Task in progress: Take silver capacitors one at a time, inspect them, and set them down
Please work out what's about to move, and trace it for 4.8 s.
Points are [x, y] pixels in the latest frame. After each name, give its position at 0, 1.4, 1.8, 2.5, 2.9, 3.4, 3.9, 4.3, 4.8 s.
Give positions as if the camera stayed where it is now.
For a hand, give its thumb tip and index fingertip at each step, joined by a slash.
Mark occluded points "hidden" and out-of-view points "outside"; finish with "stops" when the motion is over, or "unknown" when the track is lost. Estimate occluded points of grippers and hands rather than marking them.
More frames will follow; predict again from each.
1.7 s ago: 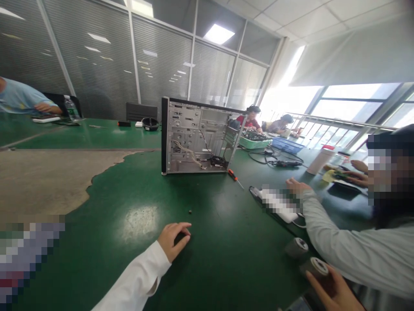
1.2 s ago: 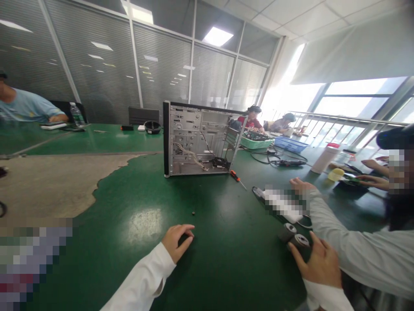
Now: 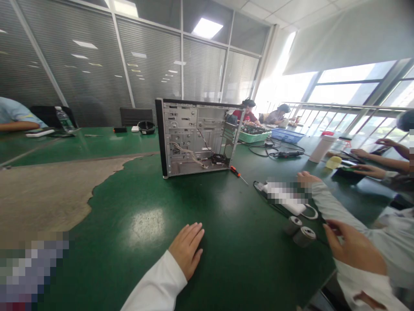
silver cylindrical capacitor: [292, 225] [292, 225] [269, 222] [238, 217] [172, 232] [172, 229] [178, 230] [176, 232] [181, 238]
right hand: [323, 227]/[321, 218] [307, 233]/[306, 232] unknown

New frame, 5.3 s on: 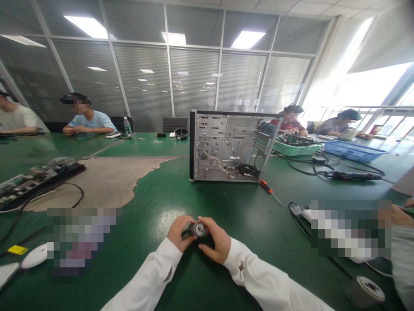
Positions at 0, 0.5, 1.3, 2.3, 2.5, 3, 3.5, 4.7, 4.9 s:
silver cylindrical capacitor: [198, 230] [198, 231] [197, 233] [207, 225] [203, 223] [203, 227] [200, 232] [193, 225] [192, 225]
left hand: [196, 236]/[197, 225] [197, 238]/[195, 219] [197, 234]/[196, 221] [196, 233]/[199, 221] [198, 237]/[200, 222] [198, 240]/[201, 218] [199, 240]/[200, 225] [194, 230]/[191, 220] [193, 230]/[190, 217]
right hand: [204, 248]/[200, 220] [205, 242]/[201, 221] [201, 253]/[198, 223] [211, 225]/[203, 225] [212, 217]/[202, 228] [210, 220]/[200, 238] [205, 233]/[201, 230] [205, 244]/[202, 214] [205, 244]/[204, 213]

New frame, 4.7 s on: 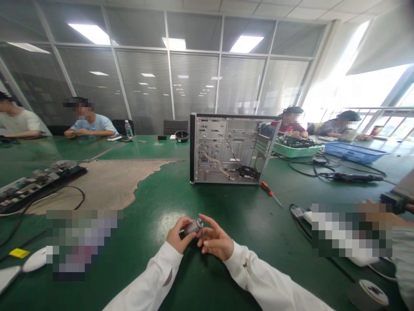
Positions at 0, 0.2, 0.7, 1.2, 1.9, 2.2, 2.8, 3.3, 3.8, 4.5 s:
silver cylindrical capacitor: [193, 227] [193, 227] [195, 229] [198, 233] [201, 241] [195, 230] [188, 223] stops
tiny dark component: hidden hidden hidden hidden [201, 234] [211, 221] [212, 226] stops
left hand: [194, 233]/[192, 223] [194, 233]/[191, 219] [192, 239]/[194, 222] [193, 242]/[199, 229] [204, 254]/[205, 238] [197, 238]/[198, 226] [189, 231]/[188, 217] [181, 235]/[188, 217] [182, 234]/[187, 217] [164, 214]/[171, 209]
right hand: [206, 247]/[203, 216] [205, 247]/[204, 215] [211, 225]/[211, 215] [206, 233]/[204, 223] [205, 235]/[202, 233] [213, 223]/[211, 222] [218, 229]/[211, 222] [221, 231]/[211, 221] [219, 229]/[211, 218] [232, 204]/[224, 205]

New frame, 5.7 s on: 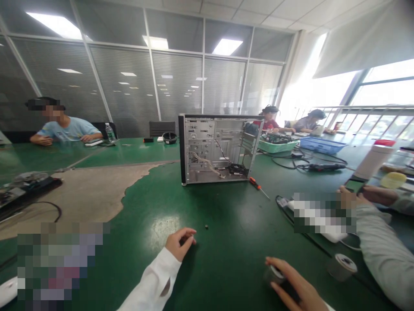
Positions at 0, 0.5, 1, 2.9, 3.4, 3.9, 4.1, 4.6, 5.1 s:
silver cylindrical capacitor: [274, 276] [307, 275] [353, 275] stops
silver cylindrical capacitor: [342, 267] [342, 267] [342, 267] [342, 267] [342, 267] [309, 249] [258, 242] [189, 230] [190, 226]

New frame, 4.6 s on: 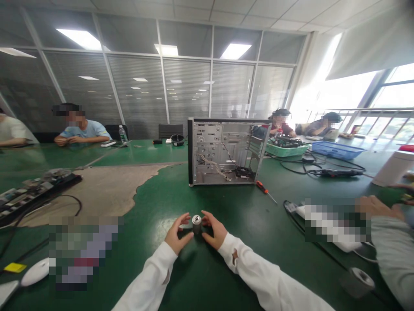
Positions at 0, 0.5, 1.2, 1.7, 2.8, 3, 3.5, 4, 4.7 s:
silver cylindrical capacitor: [197, 225] [197, 223] [201, 224] [200, 228] [204, 217] [205, 215] [207, 214] stops
left hand: [192, 235]/[189, 216] [201, 228]/[198, 212] [195, 223]/[196, 213] [196, 225]/[200, 215] [195, 219]/[198, 218] [196, 220]/[198, 218] [196, 222]/[198, 218] stops
right hand: [205, 237]/[202, 213] [209, 236]/[203, 213] [208, 242]/[203, 215] [205, 243]/[201, 216] [209, 219]/[206, 215] [210, 216]/[206, 213] [213, 211]/[206, 215] [216, 209]/[207, 216] [212, 212]/[208, 216]

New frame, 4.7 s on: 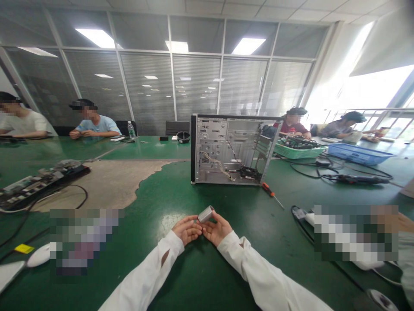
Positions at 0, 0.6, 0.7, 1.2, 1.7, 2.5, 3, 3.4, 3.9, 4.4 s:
silver cylindrical capacitor: [206, 214] [202, 221] [202, 221] [200, 223] [196, 222] [194, 225] [199, 233] [200, 233] [190, 221] [187, 219]
left hand: [195, 221]/[197, 218] [195, 220]/[197, 218] [195, 221]/[197, 218] [198, 224]/[198, 222] [199, 231]/[193, 220] [199, 235]/[197, 221] [202, 242]/[202, 224] [202, 243]/[201, 224] [194, 227]/[193, 216] [179, 228]/[187, 212]
right hand: [211, 212]/[206, 215] [199, 232]/[209, 210] [200, 233]/[208, 210] [200, 237]/[205, 212] [201, 238]/[202, 215] [204, 240]/[197, 220] [204, 232]/[201, 225] [203, 231]/[200, 219] [211, 220]/[209, 211] [216, 215]/[215, 208]

